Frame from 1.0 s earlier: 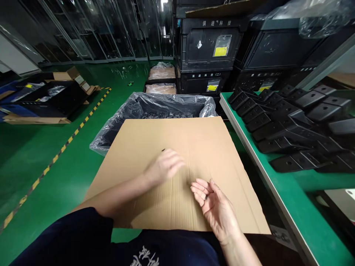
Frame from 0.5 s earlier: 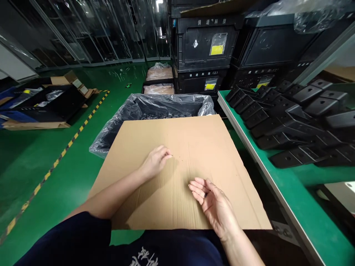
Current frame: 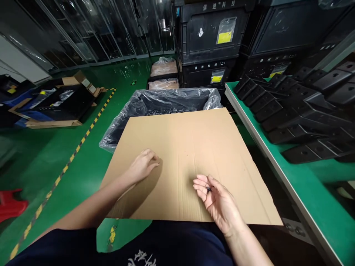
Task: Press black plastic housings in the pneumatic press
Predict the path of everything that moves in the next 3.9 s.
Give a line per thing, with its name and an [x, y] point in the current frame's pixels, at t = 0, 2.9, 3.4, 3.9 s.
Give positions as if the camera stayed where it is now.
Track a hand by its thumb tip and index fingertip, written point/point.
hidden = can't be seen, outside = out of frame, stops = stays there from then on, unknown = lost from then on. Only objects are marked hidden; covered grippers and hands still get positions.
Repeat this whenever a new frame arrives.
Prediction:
brown cardboard sheet: [186, 163] outside outside outside
left hand: [159, 162]/[158, 161] outside [231, 61]/[229, 64] [191, 143]/[189, 140]

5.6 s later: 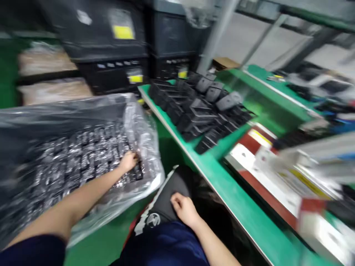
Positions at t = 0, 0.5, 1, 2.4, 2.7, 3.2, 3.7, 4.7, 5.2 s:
small clear plastic bags: hidden hidden hidden [125, 158] [119, 164] [117, 149] [107, 158] [108, 167] [93, 159]
small black plastic part: hidden hidden hidden [133, 154] [126, 170] [126, 151] [126, 169] hidden hidden
right hand: [175, 200]/[170, 204] [177, 207]/[176, 209] [183, 204]/[180, 207] [180, 199]/[179, 201] [179, 198]/[178, 200] [179, 198]/[178, 199] [171, 206]/[169, 208] [160, 198]/[157, 199] [159, 199]/[157, 200]

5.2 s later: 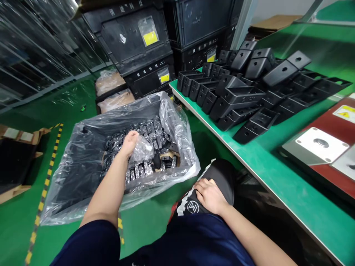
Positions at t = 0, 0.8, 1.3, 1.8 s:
small clear plastic bags: [142, 149] [145, 164] [138, 163] [130, 152]
left hand: [141, 135]/[143, 138] [151, 160]/[149, 158] [149, 153]/[146, 155] [125, 141]/[126, 149]

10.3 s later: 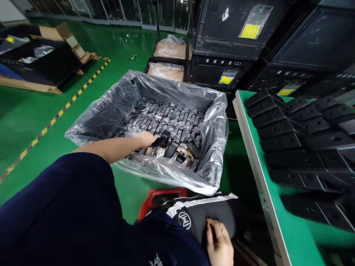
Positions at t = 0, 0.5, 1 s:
left hand: [155, 146]/[154, 141] [159, 156]/[158, 152] [163, 154]/[163, 150]

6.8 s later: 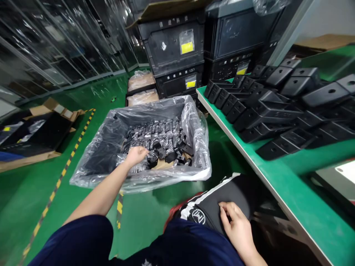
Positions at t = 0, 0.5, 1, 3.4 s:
small clear plastic bags: [139, 163] [147, 152] hidden [168, 160]
left hand: [149, 151]/[146, 153] [153, 144]/[150, 144] unknown

